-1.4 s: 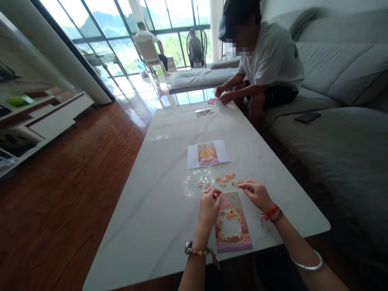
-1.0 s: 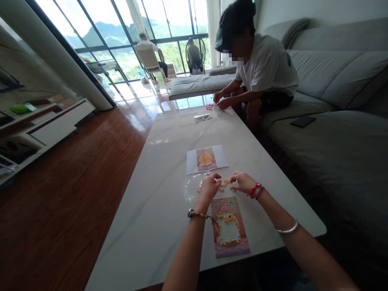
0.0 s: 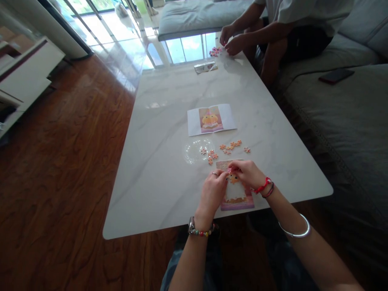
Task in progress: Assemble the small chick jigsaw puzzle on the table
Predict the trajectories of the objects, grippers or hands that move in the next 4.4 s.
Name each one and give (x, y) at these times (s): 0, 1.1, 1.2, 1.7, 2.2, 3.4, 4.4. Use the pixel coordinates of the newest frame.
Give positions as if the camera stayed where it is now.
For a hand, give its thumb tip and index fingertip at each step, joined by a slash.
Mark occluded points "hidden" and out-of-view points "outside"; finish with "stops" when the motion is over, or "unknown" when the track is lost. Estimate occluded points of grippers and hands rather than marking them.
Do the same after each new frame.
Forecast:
yellow puzzle piece with chick eye: (229, 171) (225, 179) (225, 180) (224, 179) stops
left hand: (225, 181)/(231, 174) (218, 180)/(222, 178) (219, 180)/(222, 179) (221, 180)/(223, 180) (221, 181)/(223, 179) stops
right hand: (233, 171)/(227, 170) (230, 179)/(228, 180) (230, 178)/(229, 181) (228, 177)/(228, 180) (228, 177)/(228, 180) (227, 179)/(227, 182) (232, 185)/(230, 185)

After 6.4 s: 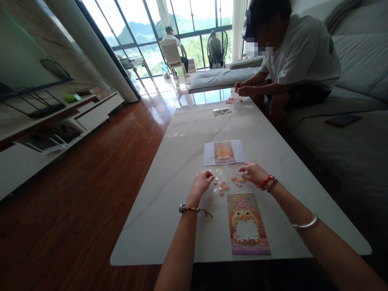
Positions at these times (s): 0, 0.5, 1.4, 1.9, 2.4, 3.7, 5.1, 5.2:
orange puzzle piece: (251, 176) (251, 176) (251, 176) (251, 176) (251, 176) (250, 177) (244, 215) (244, 216)
left hand: (213, 177)/(213, 178) (230, 176)/(230, 177) (215, 186)/(215, 179) (217, 184)/(217, 181) (217, 186)/(217, 180) (234, 180)/(233, 176) (236, 217)/(238, 215) (237, 218)/(239, 216)
right hand: (244, 175)/(239, 174) (258, 174)/(254, 172) (245, 182)/(242, 181) (253, 186)/(249, 185) (259, 182)/(256, 178) (251, 179)/(249, 177) (248, 221)/(249, 226) (248, 222)/(250, 227)

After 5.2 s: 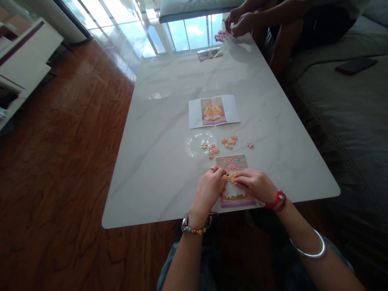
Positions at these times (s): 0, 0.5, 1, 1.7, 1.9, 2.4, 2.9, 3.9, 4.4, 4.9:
yellow-orange puzzle piece: (234, 138) (234, 138) (234, 138) (234, 138) (234, 138) (234, 138) (234, 138) (235, 139) (234, 132) (238, 175)
left hand: (225, 180)/(227, 177) (229, 179)/(229, 177) (230, 178)/(229, 177) (226, 176)/(230, 177) (226, 175)/(230, 176) (228, 177)/(230, 177) (206, 156)/(207, 158) (222, 154)/(223, 151) (216, 139)/(217, 135) (229, 171)/(230, 166)
right hand: (236, 183)/(237, 186) (238, 183)/(237, 187) (239, 183)/(237, 186) (244, 177)/(238, 174) (242, 176)/(237, 175) (237, 179)/(235, 180) (244, 149)/(241, 150) (237, 146)/(236, 146) (235, 137)/(231, 134) (244, 175)/(238, 175)

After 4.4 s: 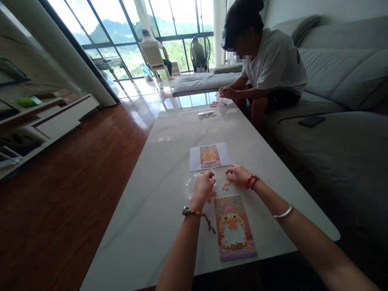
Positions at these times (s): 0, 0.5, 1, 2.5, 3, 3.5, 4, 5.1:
yellow-orange puzzle piece: (229, 175) (236, 219) (236, 217) (240, 223) (238, 223) (238, 224) stops
left hand: (214, 182)/(215, 178) (227, 214)/(228, 209) (231, 224)/(233, 221) (229, 223)/(232, 219) (234, 225)/(233, 219) (236, 226)/(232, 218) (236, 227)/(232, 218) (223, 198)/(222, 196)
right hand: (231, 179)/(227, 177) (241, 219)/(236, 218) (240, 218)/(235, 217) (242, 222)/(239, 224) (240, 222)/(239, 226) (244, 235)/(240, 232) (248, 240)/(241, 236) (236, 192)/(235, 190)

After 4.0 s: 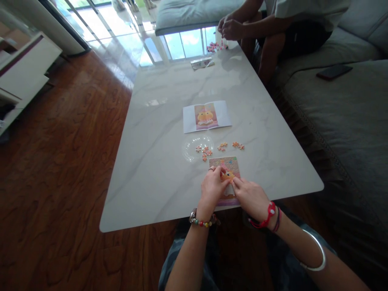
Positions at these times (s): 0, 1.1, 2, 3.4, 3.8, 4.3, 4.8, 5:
yellow-orange puzzle piece: (232, 179) (233, 180) hidden (231, 178) (231, 177) (232, 179) (244, 168) (244, 168)
yellow-orange puzzle piece: (236, 145) (231, 147) (227, 174) (245, 174) stops
left hand: (228, 180)/(225, 174) (217, 156)/(217, 154) (223, 179)/(224, 177) (227, 179)/(228, 180) (225, 179)/(228, 181) (227, 181)/(229, 179) (236, 196)/(236, 178) (236, 195)/(235, 177)
right hand: (239, 190)/(232, 187) (232, 151)/(231, 150) (237, 179)/(228, 177) (235, 182)/(235, 185) (233, 183)/(233, 184) (240, 184)/(236, 181) (246, 196)/(239, 187) (243, 203)/(236, 193)

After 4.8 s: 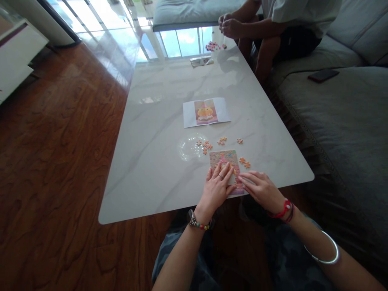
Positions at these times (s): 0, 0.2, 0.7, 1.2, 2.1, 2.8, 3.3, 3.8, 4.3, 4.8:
yellow-orange puzzle piece: (242, 161) (242, 161) (242, 158) (230, 171) stops
yellow-orange puzzle piece: (247, 165) (247, 165) (247, 165) (247, 165) (247, 165) (235, 164) (215, 172) (217, 173) stops
left hand: (236, 187)/(235, 170) (235, 186)/(235, 169) (235, 185)/(235, 169) (228, 184)/(228, 168) (230, 182)/(233, 172) (206, 170)/(210, 167) (213, 176)/(217, 172) (215, 182)/(221, 173) (216, 182)/(220, 175) (213, 181)/(220, 174)
right hand: (245, 187)/(238, 178) (242, 193)/(236, 184) (238, 157)/(238, 158) (232, 170)/(230, 172) (235, 178)/(229, 172) (235, 168)/(232, 163) (219, 174)/(219, 176) (220, 177)/(218, 178) (222, 180)/(218, 176) (228, 181)/(220, 176)

